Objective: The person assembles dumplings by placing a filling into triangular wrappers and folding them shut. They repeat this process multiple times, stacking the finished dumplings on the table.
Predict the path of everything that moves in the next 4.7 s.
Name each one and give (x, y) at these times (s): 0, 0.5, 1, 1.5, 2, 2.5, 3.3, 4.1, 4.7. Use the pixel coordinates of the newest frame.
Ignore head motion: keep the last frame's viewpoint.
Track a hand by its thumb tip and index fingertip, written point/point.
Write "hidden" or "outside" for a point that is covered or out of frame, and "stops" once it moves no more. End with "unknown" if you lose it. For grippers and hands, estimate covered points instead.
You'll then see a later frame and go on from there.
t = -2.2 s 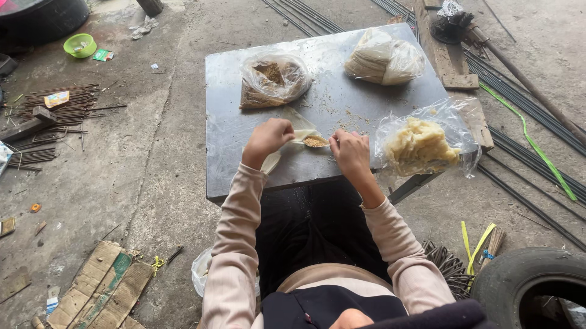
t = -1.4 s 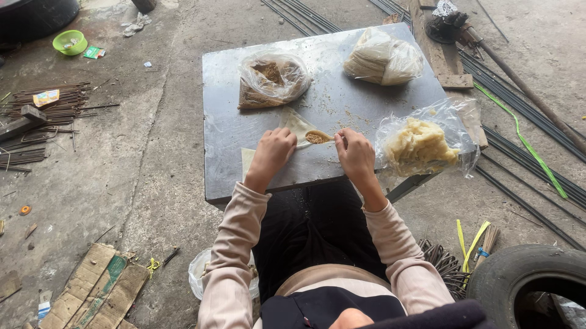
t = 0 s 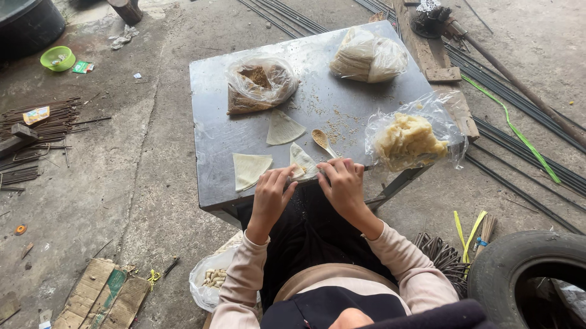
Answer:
triangular dough wrapper: (301, 163) (294, 160) (291, 159) (292, 156) (290, 155) (289, 154) (287, 156) (288, 156) (283, 152)
left hand: (297, 183)/(294, 167) (289, 181)/(292, 172) (289, 169)/(288, 164) (290, 167)/(289, 165) (289, 164)/(288, 160) (288, 164)/(287, 159) (287, 165)/(286, 155) stops
right hand: (318, 174)/(320, 165) (300, 182)/(298, 168) (296, 168)/(298, 166) (298, 165)/(298, 162) (294, 166)/(292, 153) (297, 162)/(293, 157) (296, 160)/(290, 155) (291, 157)/(288, 143) (296, 153)/(289, 146)

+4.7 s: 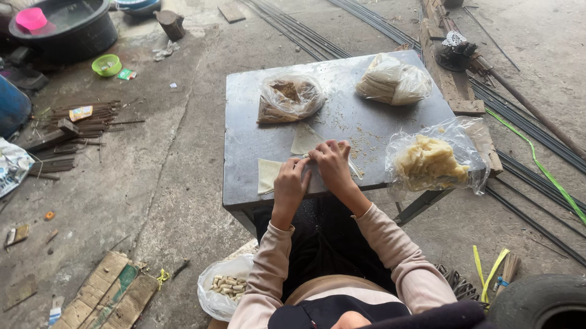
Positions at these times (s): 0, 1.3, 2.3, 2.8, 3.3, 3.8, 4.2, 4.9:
small plastic spoon: (350, 160) (350, 160) (334, 112) (327, 112) (320, 112) (314, 112) (319, 143) (329, 174)
triangular dough wrapper: (305, 139) (305, 139) (305, 139) (312, 138) (311, 131) (317, 160) (321, 170) (321, 166)
left hand: (310, 171)/(307, 158) (228, 256)/(220, 256) (316, 166)/(319, 153) (314, 152)/(311, 147) (310, 138)/(308, 138) (318, 176)/(317, 175) (317, 187)/(318, 178) (318, 187)/(316, 183)
right hand: (318, 160)/(311, 153) (342, 185)/(339, 183) (341, 109)/(346, 112) (295, 95)/(292, 94) (307, 82)/(307, 89) (333, 110)/(330, 112) (338, 137)/(334, 139) (343, 180)/(339, 174)

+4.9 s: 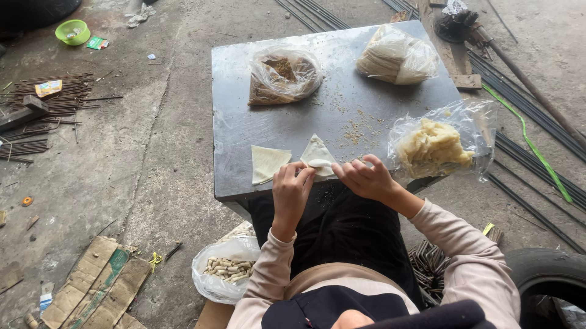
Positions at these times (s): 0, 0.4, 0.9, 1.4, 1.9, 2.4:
small plastic spoon: (328, 164) (319, 71) (317, 87) (315, 100) (336, 156) (351, 143)
right hand: (341, 168)/(336, 162) (335, 68)/(333, 74) (300, 63)/(302, 74) (333, 94)/(330, 98) (351, 157)/(349, 153) (364, 145)/(367, 140)

